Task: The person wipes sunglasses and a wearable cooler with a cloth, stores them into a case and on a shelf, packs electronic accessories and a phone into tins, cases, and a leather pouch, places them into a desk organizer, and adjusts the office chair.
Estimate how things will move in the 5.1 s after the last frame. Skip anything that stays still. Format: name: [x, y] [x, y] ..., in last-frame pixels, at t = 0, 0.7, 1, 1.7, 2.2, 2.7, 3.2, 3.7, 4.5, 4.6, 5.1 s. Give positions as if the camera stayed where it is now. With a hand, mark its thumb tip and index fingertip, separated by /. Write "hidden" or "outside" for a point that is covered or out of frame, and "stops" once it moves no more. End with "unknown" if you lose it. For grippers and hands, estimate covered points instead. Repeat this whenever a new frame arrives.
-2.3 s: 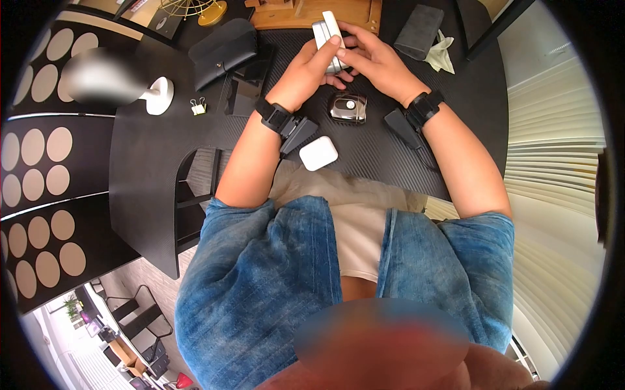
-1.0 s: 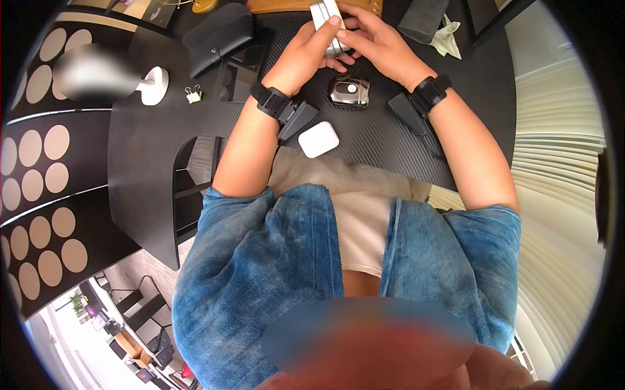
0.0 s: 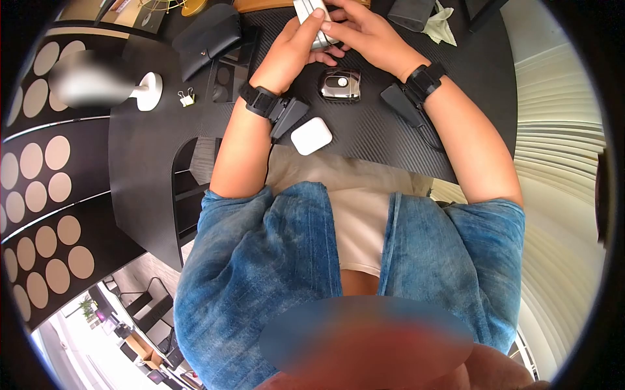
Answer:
white magnetic battery pack: [322, 12] [320, 9] [319, 8] [319, 8] [333, 5] [317, 7] [318, 9] outside [314, 9] [314, 9] outside
left hand: [318, 11]/[337, 16] [316, 12]/[340, 24] [316, 13]/[339, 24] [315, 12]/[338, 21] [300, 8]/[330, 23] [309, 9]/[336, 22] [316, 11]/[333, 20] [296, 7]/[331, 17] [313, 11]/[327, 11] [313, 12]/[328, 12] [303, 11]/[328, 15]
right hand: [325, 24]/[319, 0] [325, 25]/outside [327, 24]/[318, 2] [326, 25]/[321, 0] [344, 7]/outside [325, 28]/[322, 1] [324, 32]/outside [357, 0]/outside [322, 36]/outside [323, 36]/outside [345, 7]/outside

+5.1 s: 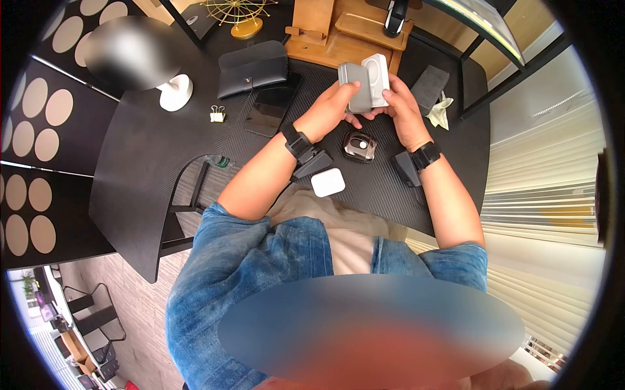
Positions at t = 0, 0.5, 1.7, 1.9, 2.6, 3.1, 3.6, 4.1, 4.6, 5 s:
white magnetic battery pack: [377, 79] [382, 78] [374, 80] [375, 80] [386, 68] [380, 84] [376, 81] [382, 79] [376, 73] [372, 62]
silver metal tin: [355, 87] [357, 84] [351, 78] [340, 69] [343, 73] [347, 77] stops
left hand: [358, 82]/[369, 90] [352, 74]/[358, 81] [356, 79]/[355, 76] [343, 70]/[347, 69] [348, 83]/[345, 73] [353, 89]/[353, 80] [353, 90]/[353, 78] [354, 90]/[353, 80] stops
right hand: [385, 89]/[376, 73] [391, 86]/[377, 72] [373, 95]/[376, 70] [383, 89]/[379, 71] [392, 81]/[389, 71] [377, 89]/[393, 75] [371, 101]/[387, 74] [376, 93]/[395, 86] [379, 94]/[383, 80] [374, 95]/[377, 83]

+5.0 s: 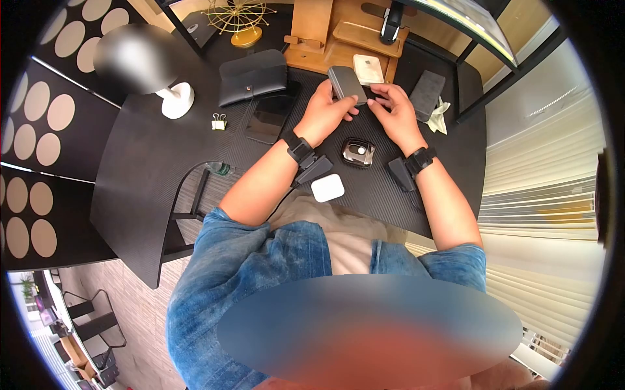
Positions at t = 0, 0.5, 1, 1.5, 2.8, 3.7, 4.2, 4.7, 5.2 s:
left hand: [355, 99]/[353, 89] [355, 98]/[351, 88] [355, 98]/[352, 89] [352, 92]/[349, 85] [350, 93]/[342, 74] [348, 92]/[341, 77] stops

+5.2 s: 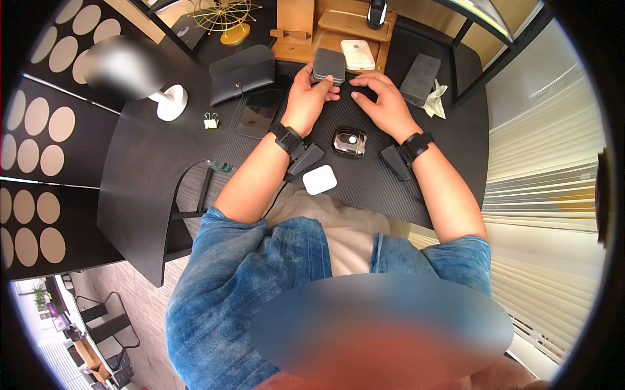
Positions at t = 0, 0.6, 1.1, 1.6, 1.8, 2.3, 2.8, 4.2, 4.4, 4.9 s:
silver metal tin: [329, 65] [328, 64] [329, 63] [332, 62] [330, 62] [331, 59] [331, 58] [341, 60] stops
left hand: [332, 78]/[328, 65] [330, 77]/[313, 64] [332, 79]/[319, 63] [336, 79]/[320, 63] [333, 77]/[310, 63] [337, 79]/[329, 62] [339, 83]/[327, 66] [345, 92]/[327, 67] stops

